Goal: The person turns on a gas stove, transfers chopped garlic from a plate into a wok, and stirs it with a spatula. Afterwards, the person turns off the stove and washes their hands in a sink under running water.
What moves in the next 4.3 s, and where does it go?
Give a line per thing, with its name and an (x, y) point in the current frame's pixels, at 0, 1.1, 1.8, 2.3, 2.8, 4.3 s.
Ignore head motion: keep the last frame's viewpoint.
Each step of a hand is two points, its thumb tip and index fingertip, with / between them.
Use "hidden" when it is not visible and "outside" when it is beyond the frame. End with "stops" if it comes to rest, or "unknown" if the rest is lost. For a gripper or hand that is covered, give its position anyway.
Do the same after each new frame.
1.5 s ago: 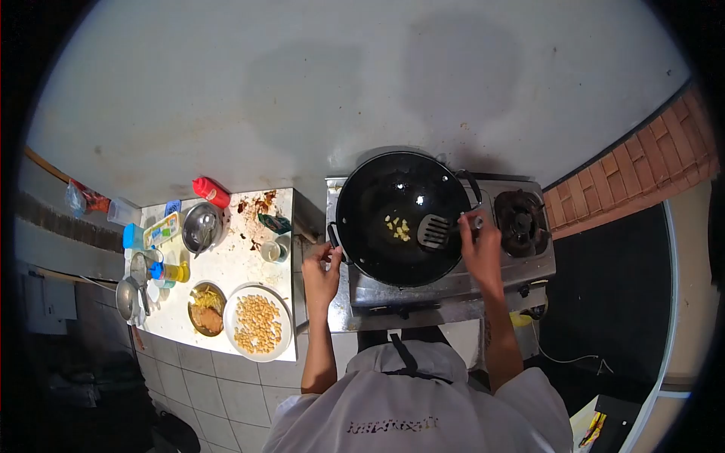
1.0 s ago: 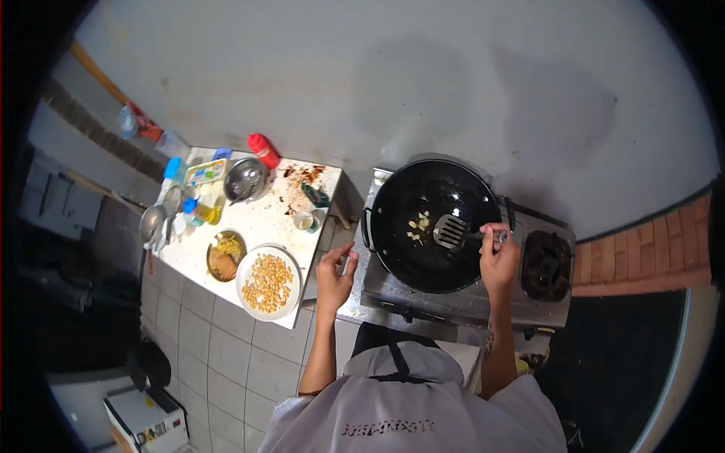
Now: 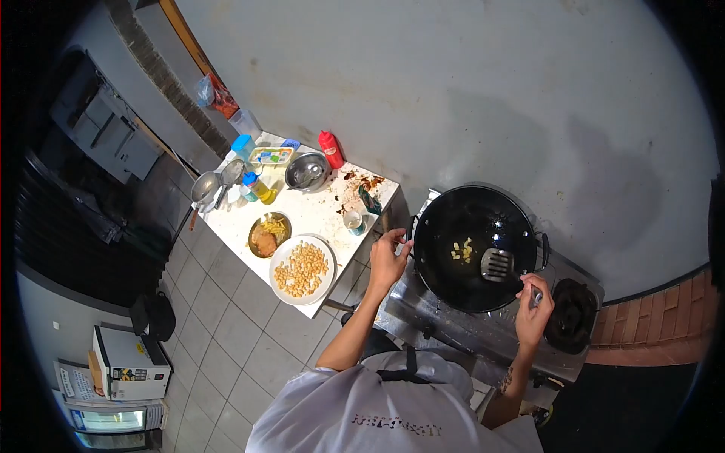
slotted metal spatula: (506, 271) (485, 266) (505, 260) (488, 257) (486, 253) (505, 259)
chopped garlic: (462, 250) hidden (477, 249) (465, 248) (456, 241) (465, 253)
right hand: (527, 284)/(525, 281) (508, 274)/(504, 277) (518, 257)/(519, 258) (510, 253)/(508, 255) (514, 258)/(510, 257) (531, 276)/(527, 273)

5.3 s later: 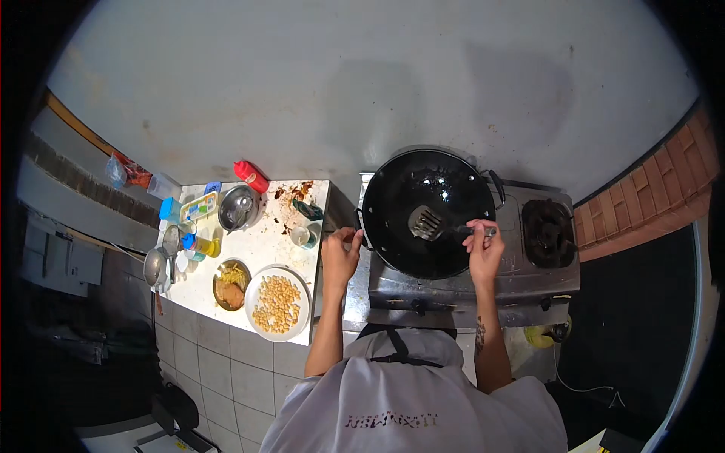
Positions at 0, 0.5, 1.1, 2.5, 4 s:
slotted metal spatula: (438, 228) (443, 226) (438, 224) (429, 232) (454, 227)
right hand: (478, 225)/(473, 225) (480, 224)/(475, 225) (459, 218)/(460, 218) (460, 226)/(460, 235) (472, 213)/(474, 210)

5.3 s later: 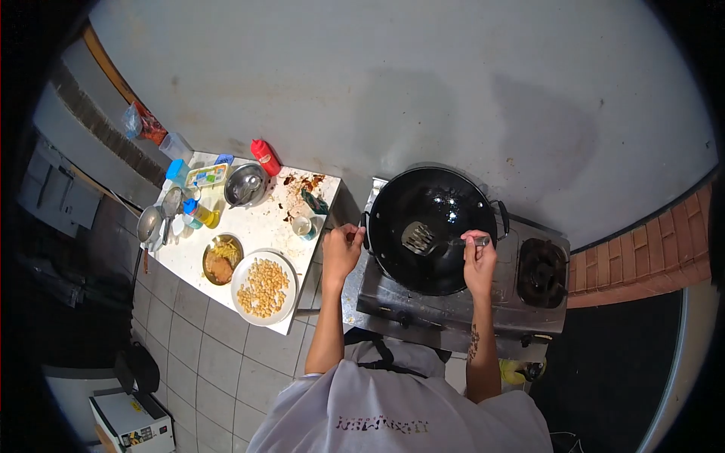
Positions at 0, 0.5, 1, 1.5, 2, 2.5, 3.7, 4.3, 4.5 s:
slotted metal spatula: (433, 240) (443, 231) (452, 228) (465, 236) (461, 236) (446, 236) (449, 238) (451, 241) (464, 236)
chopped garlic: hidden (415, 231) (418, 236) (429, 234) (419, 234) (419, 235) hidden (422, 236) (413, 236)
right hand: (468, 238)/(466, 237) (472, 226)/(469, 226) (481, 229)/(479, 227) (490, 234)/(487, 233) (478, 228)/(478, 228) (472, 224)/(473, 225) (474, 239)/(473, 236) (474, 234)/(473, 233) (482, 230)/(482, 230)

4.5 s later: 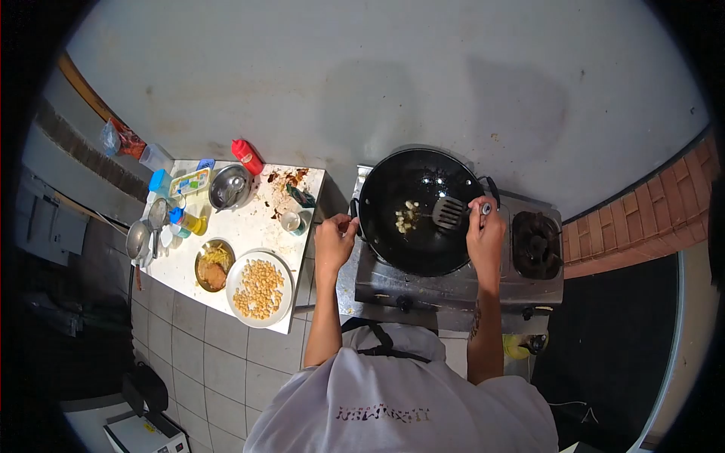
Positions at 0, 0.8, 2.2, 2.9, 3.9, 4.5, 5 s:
slotted metal spatula: (457, 213) (456, 216) (450, 215) (441, 238) (456, 218) (452, 219) (460, 224)
chopped garlic: (406, 217) (416, 214) (415, 216) (409, 228) (419, 225) (421, 220) (428, 214)
right hand: (475, 205)/(474, 205) (472, 207)/(472, 206) (471, 198)/(470, 200) (478, 220)/(476, 222) (477, 220)/(475, 214) (480, 228)/(480, 224) (484, 227)/(484, 225)

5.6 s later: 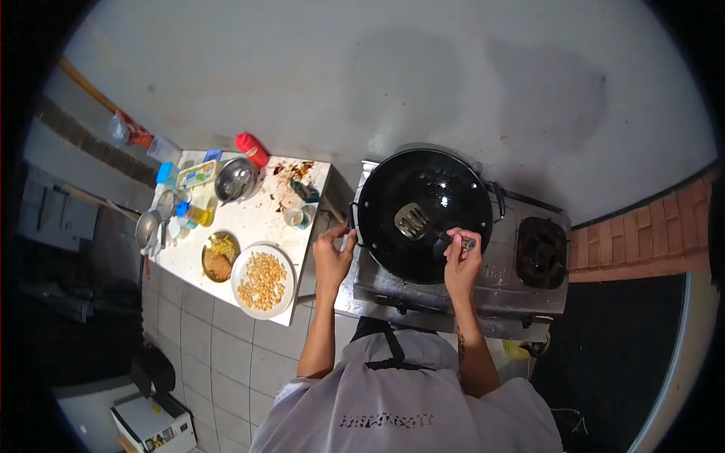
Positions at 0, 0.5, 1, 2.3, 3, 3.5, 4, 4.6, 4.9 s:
slotted metal spatula: (425, 228) (460, 238) (420, 226) (429, 231) (446, 232) (441, 229) (436, 235) (449, 227) (439, 229)
right hand: (455, 236)/(457, 234) (476, 244)/(476, 241) (429, 268)/(431, 261) (441, 254)/(447, 252) (452, 258)/(459, 251) (443, 259)/(450, 252) (440, 266)/(445, 258) (454, 254)/(459, 249) (447, 256)/(451, 250)

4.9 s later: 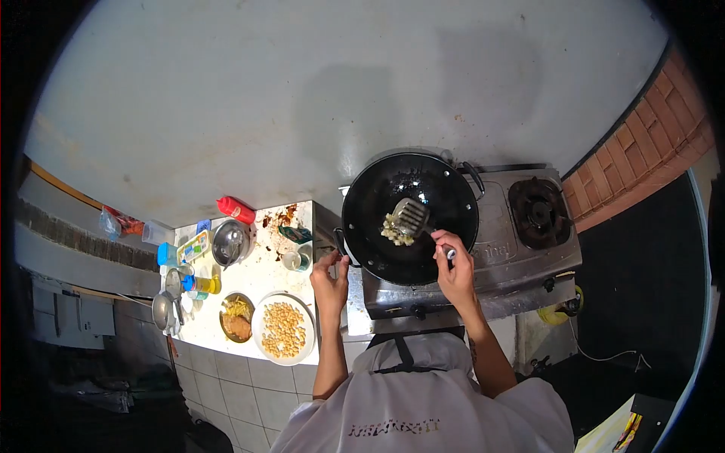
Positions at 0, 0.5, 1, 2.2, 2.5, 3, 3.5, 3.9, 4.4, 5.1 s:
slotted metal spatula: (420, 225) (425, 224) (415, 223) (427, 217) (428, 220) (426, 217) (425, 227) (427, 221) (443, 221) (459, 210)
chopped garlic: (394, 231) (393, 235) (396, 234) (405, 229) (405, 229) (406, 230) (402, 231) (402, 233) (409, 232) (428, 230)
right hand: (437, 248)/(439, 241) (436, 245)/(439, 239) (431, 251)/(434, 243) (439, 238)/(442, 232) (440, 238)/(442, 231) (437, 243)/(438, 236) (435, 250)/(438, 243) (438, 252)/(439, 245) (451, 253)/(453, 246) (469, 233)/(469, 222)

